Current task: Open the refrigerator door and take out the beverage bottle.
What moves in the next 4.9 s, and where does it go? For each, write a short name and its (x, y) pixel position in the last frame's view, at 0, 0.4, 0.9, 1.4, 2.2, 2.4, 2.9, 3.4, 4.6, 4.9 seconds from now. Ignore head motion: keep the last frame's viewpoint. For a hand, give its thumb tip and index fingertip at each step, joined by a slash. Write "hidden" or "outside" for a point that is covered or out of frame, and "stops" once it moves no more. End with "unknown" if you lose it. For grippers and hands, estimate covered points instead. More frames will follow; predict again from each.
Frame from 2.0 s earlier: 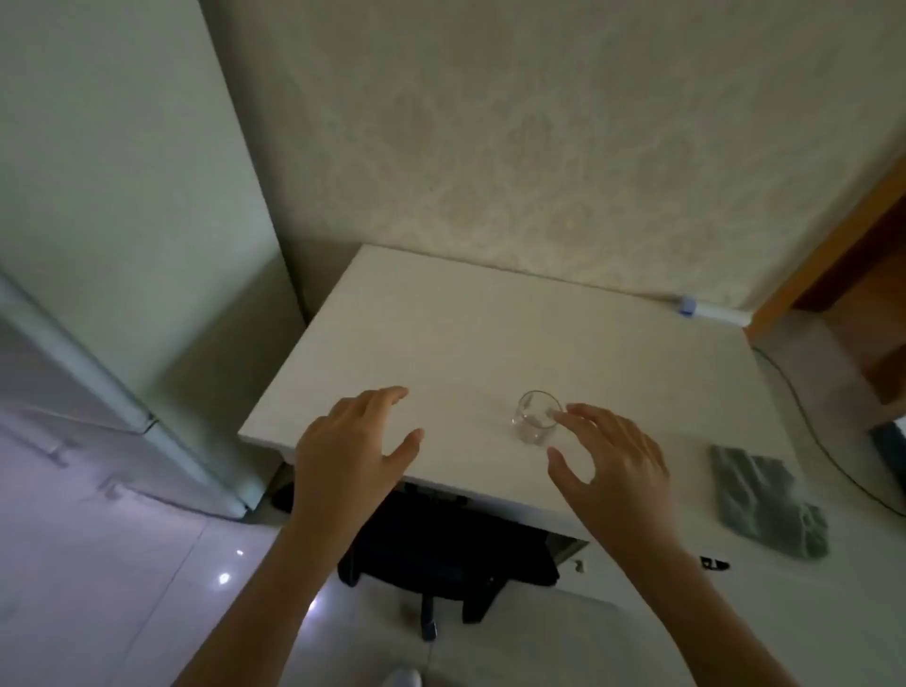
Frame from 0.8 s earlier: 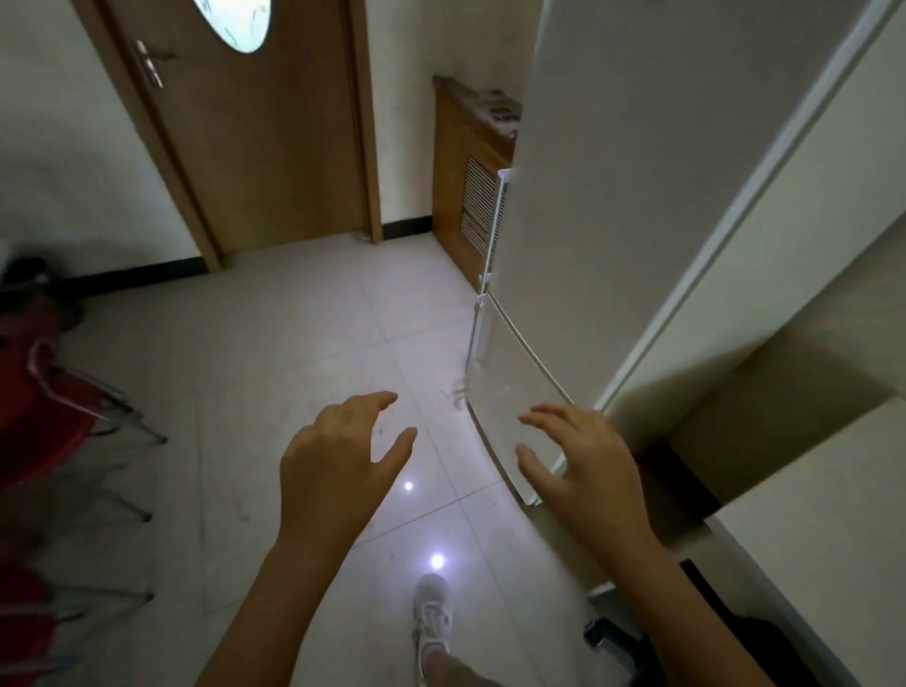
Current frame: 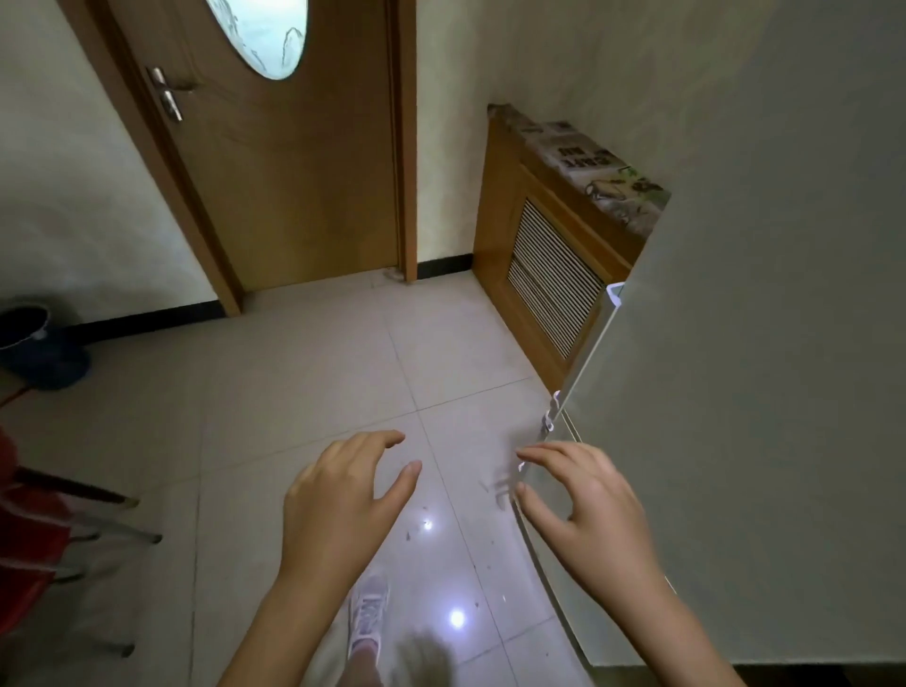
upper refrigerator door: (764, 397) (764, 397) (764, 397) outside outside outside outside outside outside outside
clear bottle of dark red drink: hidden hidden hidden hidden (636, 117) (636, 117) (636, 117) (585, 469) (653, 559) (250, 389)
white bottle cap: hidden hidden hidden hidden (658, 93) (658, 93) (658, 93) (708, 483) hidden hidden
left hand: (414, 465)/(398, 446) (504, 278)/(503, 265) (716, 156)/(719, 93) (720, 145)/(723, 139) (563, 169)/(664, 123) (517, 210)/(617, 167) (474, 363)/(569, 311) (519, 522)/(723, 567) outside unknown
right hand: (523, 485)/(517, 456) (563, 332)/(587, 303) (587, 285)/(619, 276) (600, 281)/(614, 306) (505, 327)/(501, 354) (490, 337)/(486, 349) (430, 455)/(452, 425) (434, 671)/outside unknown

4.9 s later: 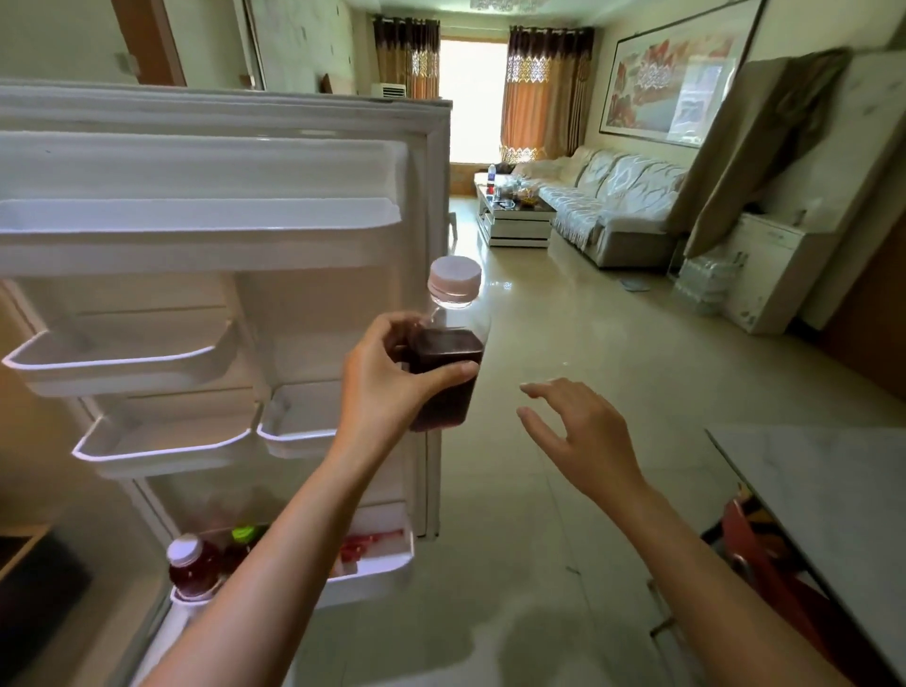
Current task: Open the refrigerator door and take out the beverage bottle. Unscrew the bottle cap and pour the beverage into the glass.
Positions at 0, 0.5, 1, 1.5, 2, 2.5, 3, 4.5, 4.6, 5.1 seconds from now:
clear bottle of dark red drink: (447, 361) (648, 469) (624, 401) (564, 331) (502, 305) (417, 299) (359, 285) (242, 300) stops
white bottle cap: (454, 276) (647, 402) (623, 359) (561, 300) (494, 282) (403, 278) (344, 266) (222, 282) stops
left hand: (474, 371)/(431, 323) (648, 481)/(595, 440) (632, 418)/(594, 392) (572, 344)/(546, 327) (518, 300)/(491, 294) (434, 283)/(412, 280) (375, 263)/(354, 263) (249, 273)/(230, 282) stops
right hand: (522, 409)/(521, 390) (709, 504)/(696, 482) (666, 435)/(657, 424) (602, 345)/(598, 340) (531, 295)/(527, 293) (447, 273)/(442, 273) (382, 251)/(376, 252) (217, 255)/(223, 254) (216, 254)/(221, 253) (224, 255)/(225, 254)

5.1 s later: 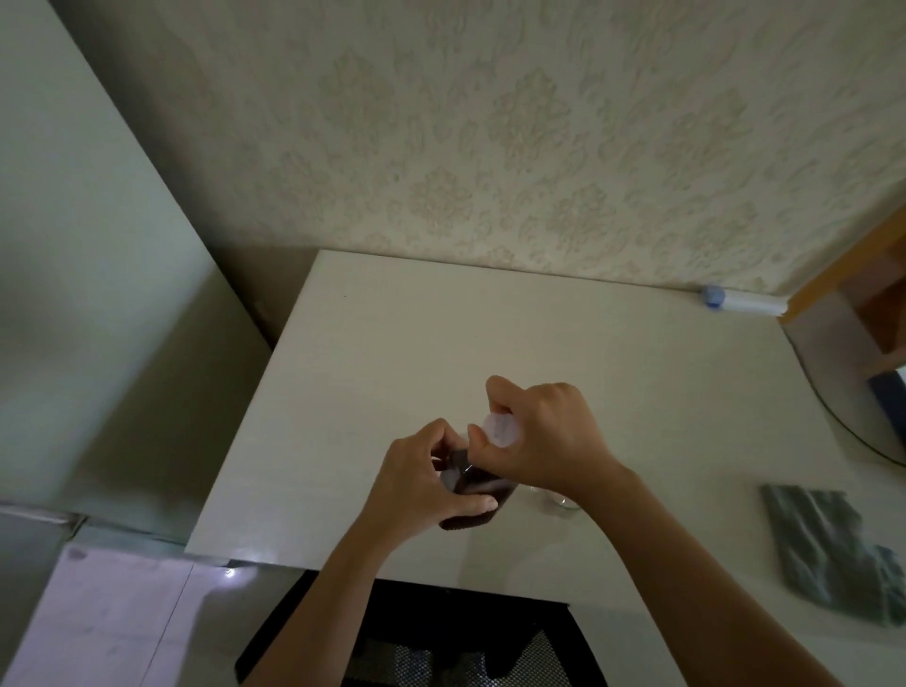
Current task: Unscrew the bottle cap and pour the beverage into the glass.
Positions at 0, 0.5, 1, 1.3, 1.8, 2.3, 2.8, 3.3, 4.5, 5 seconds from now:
clear bottle of dark red drink: (476, 482) (465, 477) (462, 484) (459, 496) (461, 483) (480, 477) (475, 477) (477, 467) (484, 460) (489, 460)
white bottle cap: (500, 429) (501, 442) (496, 438) (492, 446) (552, 425) (617, 493) (615, 512) hidden hidden hidden
small clear drinking glass: (561, 501) (561, 501) (561, 501) (561, 501) (561, 501) (561, 501) (561, 501) (561, 480) (550, 457) (552, 458)
left hand: (495, 505)/(460, 462) (482, 507)/(460, 453) (486, 509)/(459, 461) (480, 517)/(458, 470) (481, 511)/(456, 458) (493, 509)/(472, 461) (485, 508)/(467, 462) (487, 502)/(470, 456) (475, 471)/(492, 433) (473, 473)/(496, 431)
right hand: (469, 427)/(507, 421) (472, 451)/(494, 432) (464, 423)/(496, 427) (472, 464)/(473, 429) (547, 440)/(544, 405) (604, 502)/(625, 480) (603, 528)/(617, 493) (543, 513)/(561, 449) (549, 489)/(550, 421) (549, 489)/(550, 422)

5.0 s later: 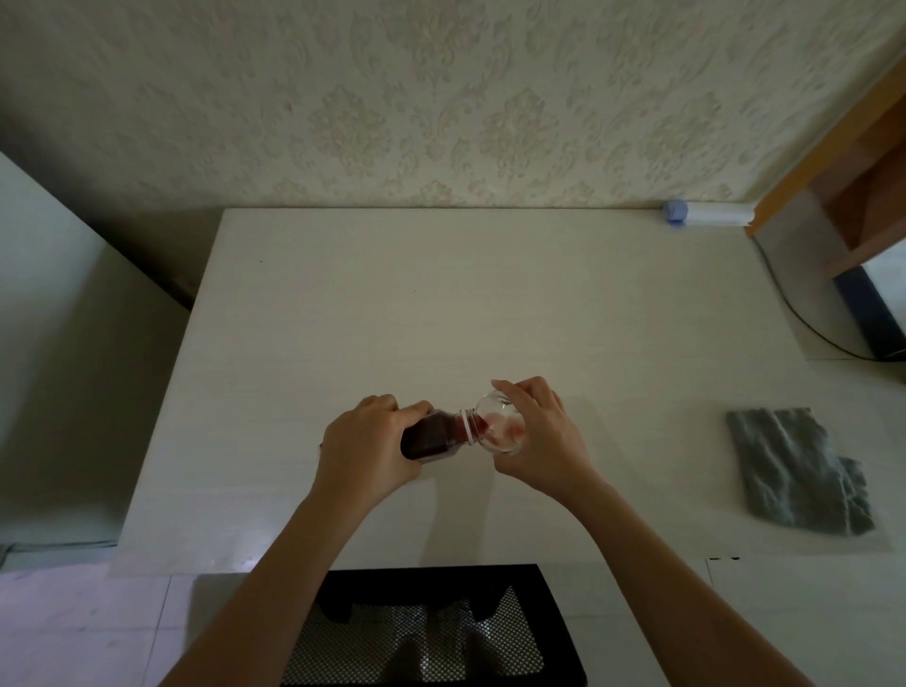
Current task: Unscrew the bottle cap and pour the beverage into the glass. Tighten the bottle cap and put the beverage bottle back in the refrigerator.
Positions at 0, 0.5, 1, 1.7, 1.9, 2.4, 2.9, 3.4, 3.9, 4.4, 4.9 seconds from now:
clear bottle of dark red drink: (428, 436) (427, 439) (426, 437) (421, 433) (415, 433) (412, 432) (412, 434) (412, 433) (411, 431) (406, 417) (400, 428)
white bottle cap: hidden hidden hidden hidden hidden hidden hidden (565, 462) (585, 423) (442, 356) (412, 374)
small clear drinking glass: (500, 422) (501, 427) (503, 424) (519, 405) (521, 411) (519, 424) (511, 439) stops
left hand: (410, 453)/(433, 403) (413, 460)/(434, 412) (415, 460)/(433, 405) (436, 463)/(415, 417) (429, 460)/(405, 420) (432, 458)/(402, 420) (429, 461)/(401, 422) (429, 463)/(402, 422) (429, 462)/(404, 422) (425, 445)/(398, 395) (425, 447)/(394, 389)
right hand: (499, 456)/(495, 383) (498, 460)/(497, 385) (496, 455)/(502, 382) (490, 434)/(523, 367) (489, 435)/(525, 376) (492, 452)/(526, 397) (495, 475)/(551, 376) (555, 470)/(560, 447) (583, 432)/(582, 410) (438, 379)/(452, 351) (409, 400)/(404, 356)

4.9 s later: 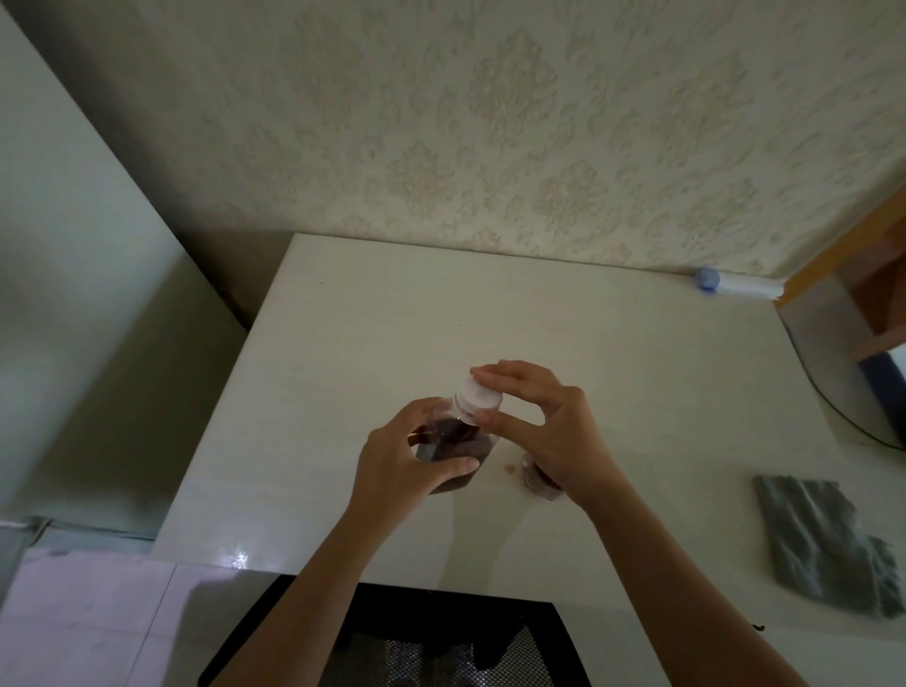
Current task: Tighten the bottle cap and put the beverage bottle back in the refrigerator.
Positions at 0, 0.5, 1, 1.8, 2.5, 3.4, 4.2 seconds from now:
clear bottle of dark red drink: (454, 443) (453, 458) (448, 456) (451, 443) (456, 439) (398, 485) outside
white bottle cap: (480, 392) (487, 413) (483, 410) (489, 390) (494, 410) (390, 441) outside
left hand: (478, 464)/(451, 408) (474, 482)/(459, 418) (469, 482)/(462, 414) (477, 462)/(452, 400) (479, 463)/(455, 405) (420, 503)/(381, 455) outside
right hand: (476, 416)/(474, 377) (486, 431)/(481, 399) (467, 428)/(466, 388) (453, 382)/(476, 372) (502, 395)/(495, 361) (582, 517)/(581, 498) outside

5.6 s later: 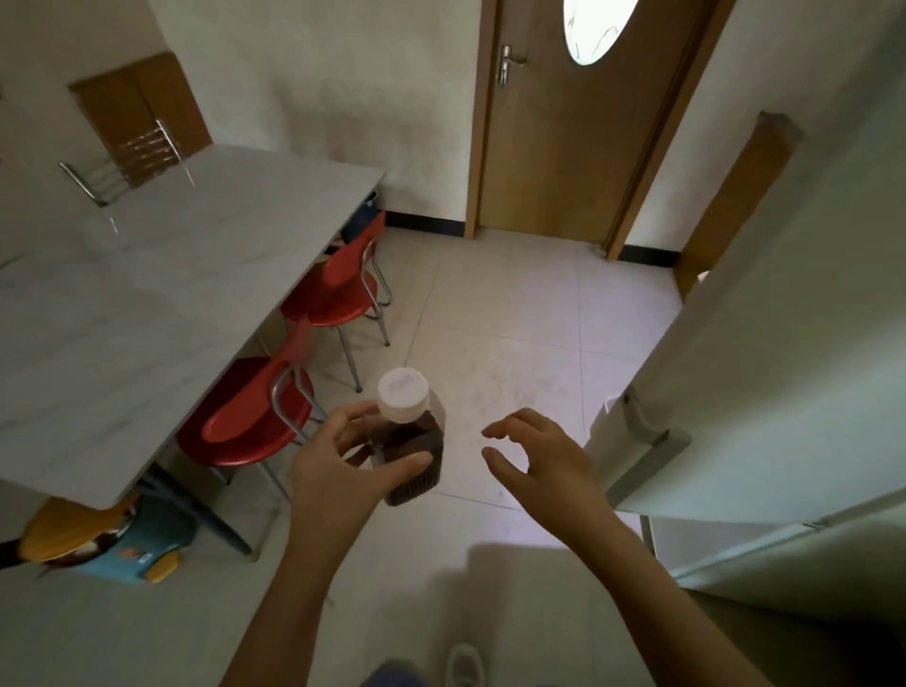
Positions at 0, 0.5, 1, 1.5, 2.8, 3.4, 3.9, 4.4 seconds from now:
upper refrigerator door: (786, 354) (786, 354) (786, 354) (786, 354) (786, 354) (786, 354) (786, 354) outside
clear bottle of dark red drink: (408, 449) (428, 303) (493, 225) (608, 180) (819, 139) (808, 228) (793, 210) (778, 192)
white bottle cap: (403, 392) (430, 251) (507, 179) (630, 139) outside (882, 199) (870, 179) (859, 160)
left hand: (424, 462)/(388, 407) (434, 301)/(419, 261) (494, 221)/(493, 183) (607, 175)/(615, 138) (807, 135)/(890, 134) (803, 238)/(901, 221) (786, 184)/(801, 201) (791, 186)/(837, 180)
right hand: (484, 446)/(481, 429) (480, 308)/(480, 303) (539, 239)/(543, 238) (635, 189)/(641, 192) (710, 195)/(718, 212) (722, 220)/(728, 232) (682, 261)/(688, 265) (633, 267)/(639, 266)

